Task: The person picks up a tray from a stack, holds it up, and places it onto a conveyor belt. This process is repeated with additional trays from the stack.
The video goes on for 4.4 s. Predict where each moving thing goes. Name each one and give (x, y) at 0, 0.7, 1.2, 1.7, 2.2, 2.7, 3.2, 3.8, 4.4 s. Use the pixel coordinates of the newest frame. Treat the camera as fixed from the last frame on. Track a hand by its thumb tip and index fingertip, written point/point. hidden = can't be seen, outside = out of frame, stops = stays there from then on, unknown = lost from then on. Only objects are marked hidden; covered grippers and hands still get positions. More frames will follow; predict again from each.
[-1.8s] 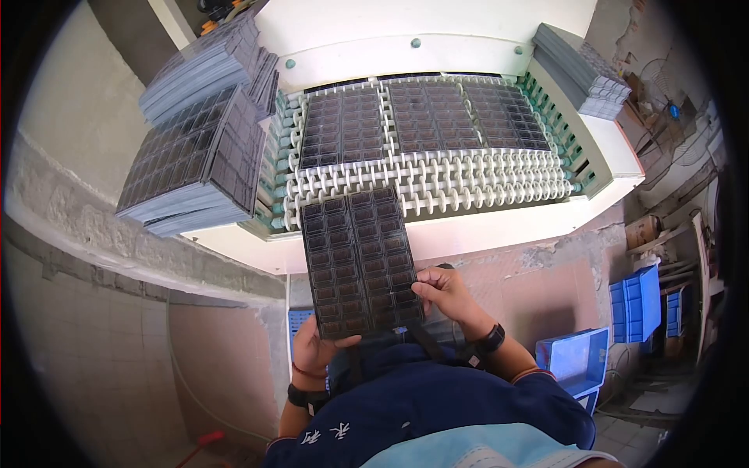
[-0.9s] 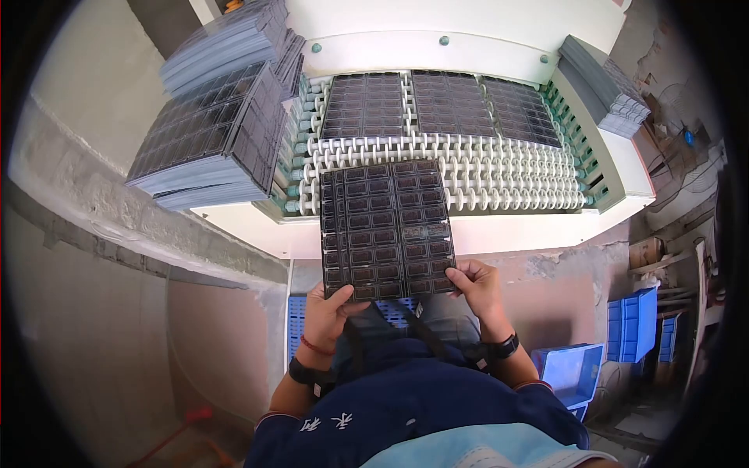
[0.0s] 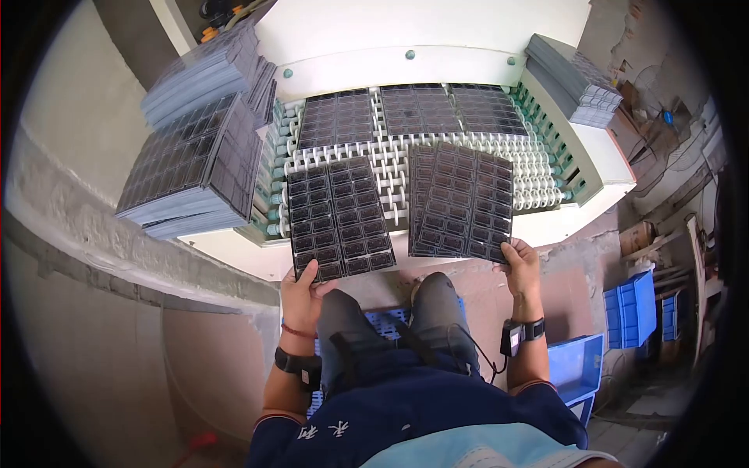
black gridded tray panel: (339, 219) (345, 197) (348, 186) (339, 173) (323, 141) stops
black gridded tray panel: (424, 197) (446, 174) (446, 174) (446, 174) (446, 174) (425, 143) (386, 122) stops
black gridded tray panel: (468, 202) (530, 185) (541, 192) (473, 228) (357, 232) (338, 265) (341, 273) (338, 270) (337, 267)
black gridded tray panel: (176, 152) (176, 152) (176, 152) (176, 152) (176, 152) (176, 152) (176, 152) (171, 158) (165, 178)
left hand: (313, 263)/(317, 255) (302, 271)/(289, 262) (333, 266)/(320, 245) (332, 232)/(319, 202) (323, 281)/(329, 257) (303, 312)/(310, 295) (302, 317)/(313, 303) stops
right hand: (504, 243)/(500, 243) (562, 217)/(556, 219) (584, 225)/(578, 226) (535, 251)/(530, 251) (426, 251)/(423, 247) (420, 197)/(426, 176) (379, 215)/(382, 194) (196, 122)/(233, 84) (218, 143)/(250, 119)

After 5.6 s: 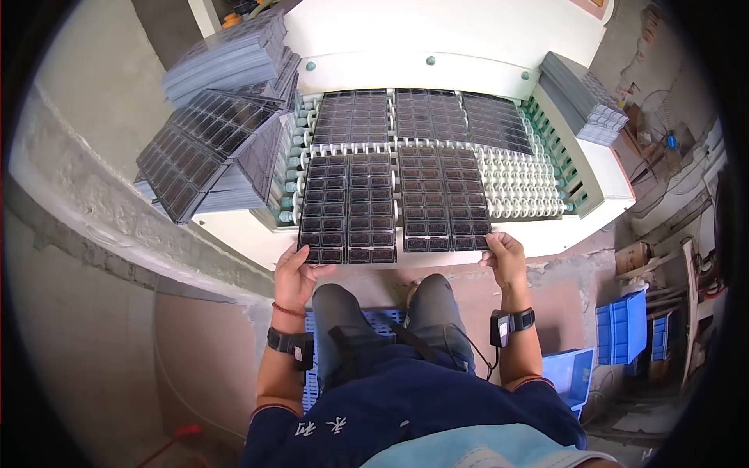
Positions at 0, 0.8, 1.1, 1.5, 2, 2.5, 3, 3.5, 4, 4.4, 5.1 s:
black gridded tray panel: (348, 208) (323, 208) stops
black gridded tray panel: (444, 198) (445, 135) stops
black gridded tray panel: (207, 146) (204, 142) (205, 143) (198, 147) (187, 153) (211, 147) (373, 210) (509, 156) (507, 129) stops
black gridded tray panel: hidden hidden hidden hidden hidden hidden hidden (377, 241) (376, 255) (381, 243) (423, 236)
left hand: (305, 248)/(316, 235) (162, 197)/(184, 180) (166, 193)/(185, 170) (145, 204)/(169, 185) (138, 229)/(141, 215) (186, 264)/(145, 237) (339, 280)/(347, 239) (340, 292)/(346, 266) (337, 300)/(346, 281) (336, 284)/(354, 271) (328, 285)/(339, 276)
right hand: (491, 235)/(488, 240) (501, 235)/(495, 245) (515, 240)/(508, 248) (497, 241)/(492, 249) (278, 141)/(298, 143) (289, 123)/(306, 131) (455, 250)/(451, 248) (546, 189)/(540, 197) (508, 209)/(513, 200) (435, 286)/(433, 287) (480, 274)/(475, 282)

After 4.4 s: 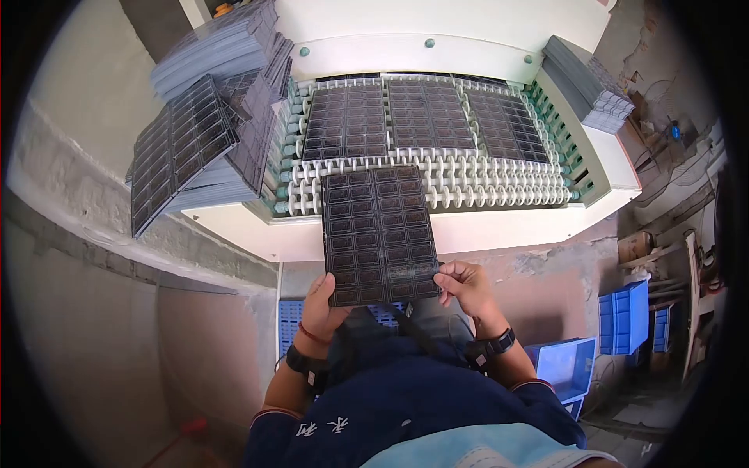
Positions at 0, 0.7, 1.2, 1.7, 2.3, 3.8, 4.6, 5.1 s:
black gridded tray panel: hidden (345, 222) (361, 200) (348, 122) stops
black gridded tray panel: (379, 235) (425, 227) (464, 195) (546, 203) (510, 131) stops
black gridded tray panel: (179, 150) (179, 150) (179, 150) (179, 150) (179, 150) (326, 170) (367, 246) (367, 248)
left hand: (334, 277)/(352, 264) (325, 279)/(337, 269) (306, 250)/(315, 239) (280, 251)/(301, 248) (134, 249)/(177, 218) (251, 330)/(286, 293) (317, 298)/(347, 287) (320, 300)/(341, 289)
right hand: (436, 278)/(434, 278) (483, 265)/(478, 274) (502, 235)/(497, 244) (569, 242)/(563, 248) (583, 248)/(575, 250) (536, 258)/(521, 260) (417, 283)/(405, 283) (411, 289)/(403, 289)

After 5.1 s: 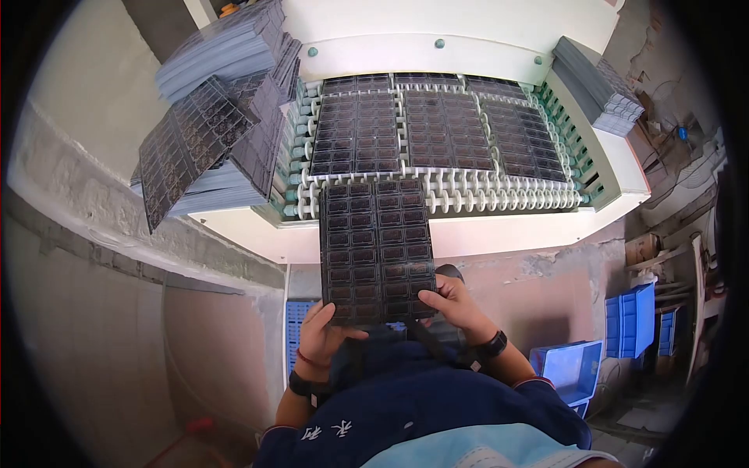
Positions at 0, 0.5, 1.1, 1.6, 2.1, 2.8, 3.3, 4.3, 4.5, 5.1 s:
black gridded tray panel: hidden hidden hidden (340, 238) (362, 213) (351, 176) stops
black gridded tray panel: hidden hidden hidden hidden (434, 203) (444, 104) stops
black gridded tray panel: (377, 252) (384, 245) (386, 238) (408, 234) (482, 207) (545, 201) (565, 213) (204, 129) (202, 131) (307, 148)
left hand: (330, 305)/(351, 293) (343, 301)/(353, 289) (334, 288)/(353, 278) (338, 276)/(353, 270) (318, 250)/(333, 245) (300, 247)/(322, 248) (251, 270)/(275, 264) (143, 223)/(163, 201) (146, 220)/(165, 199) (229, 271)/(256, 235)
right hand: (422, 293)/(413, 294) (442, 286)/(440, 286) (443, 277)/(442, 282) (465, 273)/(461, 275) (527, 249)/(523, 251) (582, 241)/(577, 242) (603, 255)/(598, 256) (251, 106)/(262, 109) (240, 112)/(256, 115) (407, 189)/(404, 186)

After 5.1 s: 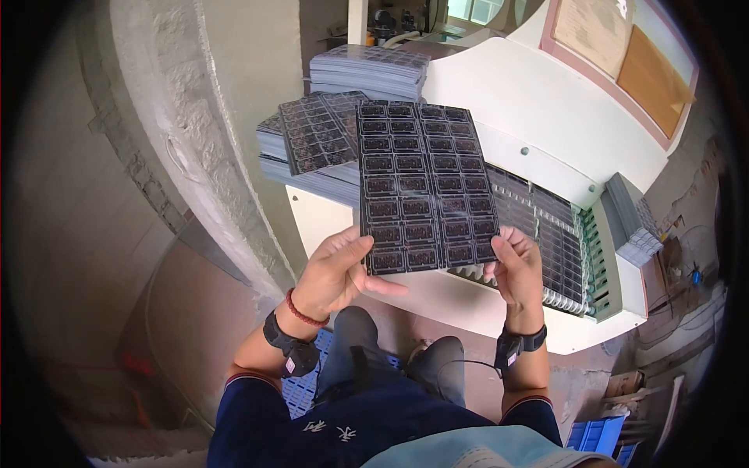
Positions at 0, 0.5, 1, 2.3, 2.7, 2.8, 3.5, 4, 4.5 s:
black gridded tray panel: (427, 187) (481, 287) (447, 281) (479, 279) (515, 282) (514, 277) (513, 255) stops
black copper-patterned tray panel: hidden hidden hidden (491, 241) (498, 241) (495, 240) (514, 204) stops
black copper-patterned tray panel: (318, 131) (318, 131) (318, 131) (318, 131) (318, 131) (318, 131) (318, 131) (335, 133) (405, 214)
left hand: (365, 236)/(392, 223) (417, 314)/(432, 313) (383, 310)/(395, 311) (374, 295)/(390, 298) (368, 278)/(381, 282) (369, 273)/(380, 277) (306, 226)/(329, 230) (301, 152)/(316, 147) (368, 266)/(383, 250)
right hand: (494, 239)/(491, 238) (490, 343)/(490, 343) (458, 340)/(462, 338) (497, 331)/(495, 331) (532, 332)/(530, 333) (532, 325)/(529, 326) (551, 323)/(546, 323) (551, 326)/(546, 328) (555, 332)/(544, 330)

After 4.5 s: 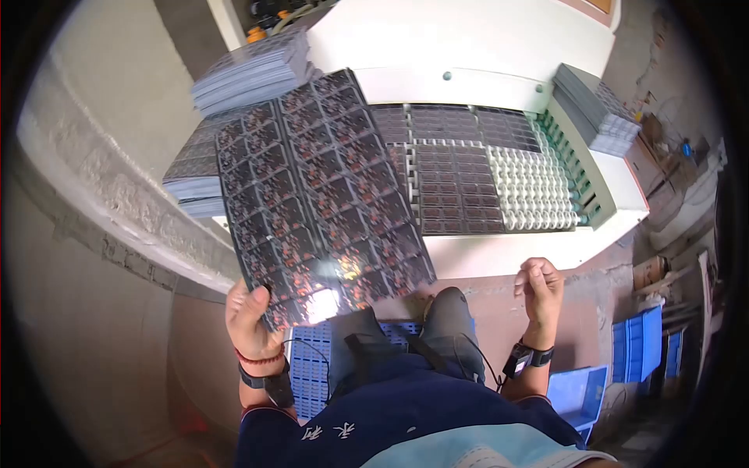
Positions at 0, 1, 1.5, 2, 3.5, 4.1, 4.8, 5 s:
black copper-patterned tray panel: (318, 199) (406, 239) (530, 176) (524, 167) (509, 136) stops
black copper-patterned tray panel: hidden hidden hidden hidden hidden (364, 248) (370, 215) (369, 211)
black copper-patterned tray panel: hidden hidden hidden hidden hidden hidden (443, 201) (459, 195)
black copper-patterned tray panel: hidden hidden (384, 255) (384, 270) (395, 253) (452, 252) (499, 229) (533, 231)
left hand: (259, 284)/(277, 258) (373, 285)/(377, 264) (348, 297)/(353, 277) (340, 308)/(348, 292) (349, 278)/(362, 271) (327, 272)/(341, 267) (317, 255)/(335, 256) (320, 261)/(334, 267)
right hand: (536, 268)/(523, 268) (462, 284)/(466, 271) (571, 207)/(568, 204) (540, 205)/(550, 190) (445, 292)/(444, 288) (497, 285)/(492, 281) (538, 256)/(533, 257) (568, 262)/(563, 262)

